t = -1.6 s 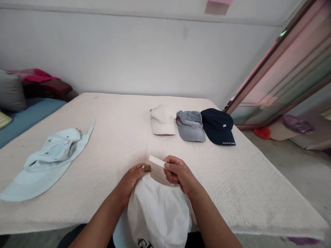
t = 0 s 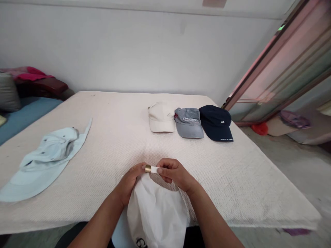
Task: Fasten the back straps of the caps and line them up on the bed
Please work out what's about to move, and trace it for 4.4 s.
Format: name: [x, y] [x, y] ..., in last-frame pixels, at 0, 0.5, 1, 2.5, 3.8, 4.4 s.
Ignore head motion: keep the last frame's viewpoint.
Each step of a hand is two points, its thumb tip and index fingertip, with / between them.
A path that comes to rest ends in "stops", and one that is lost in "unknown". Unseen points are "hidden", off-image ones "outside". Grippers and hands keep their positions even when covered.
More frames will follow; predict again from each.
white cap with CK logo: [154, 213] [155, 212] [153, 212] [153, 217] [244, 170] [239, 171]
left hand: [148, 166]/[147, 173] [151, 171]/[146, 170] [150, 169]/[150, 170] [152, 172]/[152, 176] [164, 169]/[168, 166] [145, 162]/[147, 161]
right hand: [158, 170]/[159, 173] [154, 170]/[154, 166] [160, 170]/[163, 173] [155, 173]/[154, 173] [268, 169]/[258, 161] [226, 170]/[222, 164]

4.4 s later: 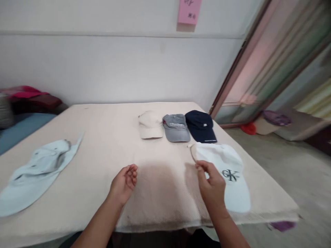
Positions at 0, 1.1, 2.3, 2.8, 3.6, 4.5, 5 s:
pale blue cap with polo logo: [39, 172] [39, 172] [123, 203] [130, 211] [129, 214] [131, 222] [130, 221]
left hand: [132, 168]/[133, 167] [18, 206]/[4, 218] [99, 192]/[107, 185] [113, 184]/[120, 180] [119, 186]/[124, 179] [132, 179]/[135, 184] [129, 177]/[132, 177]
right hand: [201, 168]/[198, 163] [116, 183]/[114, 185] [132, 211]/[123, 205] [139, 198]/[136, 189] [150, 164]/[148, 160] [135, 171]/[138, 173] [141, 164]/[139, 172]

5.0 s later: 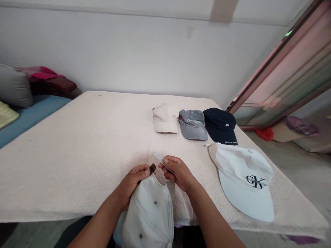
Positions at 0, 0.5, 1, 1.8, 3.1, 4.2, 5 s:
pale blue cap with polo logo: [148, 212] [147, 214] [146, 214] [146, 215] [146, 220] stops
left hand: [151, 171]/[154, 170] [151, 175]/[152, 176] [147, 175]/[153, 174] [147, 175]/[149, 173] [154, 181]/[154, 185] [154, 181]/[154, 185] [155, 179]/[158, 184]
right hand: [164, 158]/[162, 167] [152, 172]/[152, 172] [162, 165]/[165, 171] [158, 171]/[162, 176] [160, 179]/[162, 184] [156, 178]/[160, 182] [158, 179]/[160, 182]

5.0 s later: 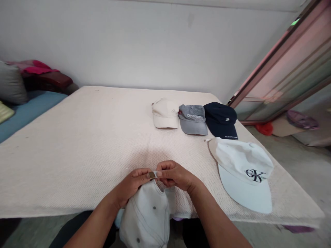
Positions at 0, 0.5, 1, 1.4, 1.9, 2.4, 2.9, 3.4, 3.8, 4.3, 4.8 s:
pale blue cap with polo logo: [145, 214] [145, 216] [145, 216] [146, 215] [147, 214] [147, 215] [145, 214] [147, 216] [147, 217] [149, 217] [142, 195]
left hand: [155, 174]/[157, 179] [154, 178]/[155, 184] [156, 180]/[156, 181] [153, 178]/[155, 180] [152, 177]/[154, 176] [155, 181]/[154, 180] [151, 178]/[155, 178] [156, 184]/[157, 178] [155, 183]/[159, 182] [157, 183]/[161, 184] [131, 149]/[138, 154]
right hand: [157, 174]/[159, 177] [157, 177]/[159, 180] [157, 176]/[159, 176] [158, 174]/[160, 176] [162, 168]/[160, 175] [159, 178]/[161, 179] [160, 171]/[156, 173] [159, 178]/[155, 173] [154, 182]/[156, 178] [155, 180]/[155, 177] [159, 187]/[153, 183]

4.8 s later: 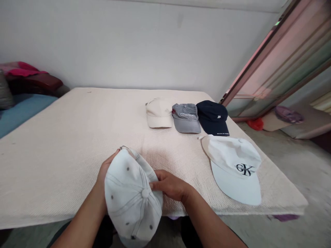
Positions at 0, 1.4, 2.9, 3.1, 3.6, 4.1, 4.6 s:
pale blue cap with polo logo: [133, 196] [185, 160] [170, 162] stops
left hand: [123, 151]/[130, 155] [163, 160]/[159, 147] [108, 160]/[105, 164] [103, 160]/[105, 159] [85, 173]/[56, 147] [86, 180]/[48, 151] [89, 172]/[55, 150]

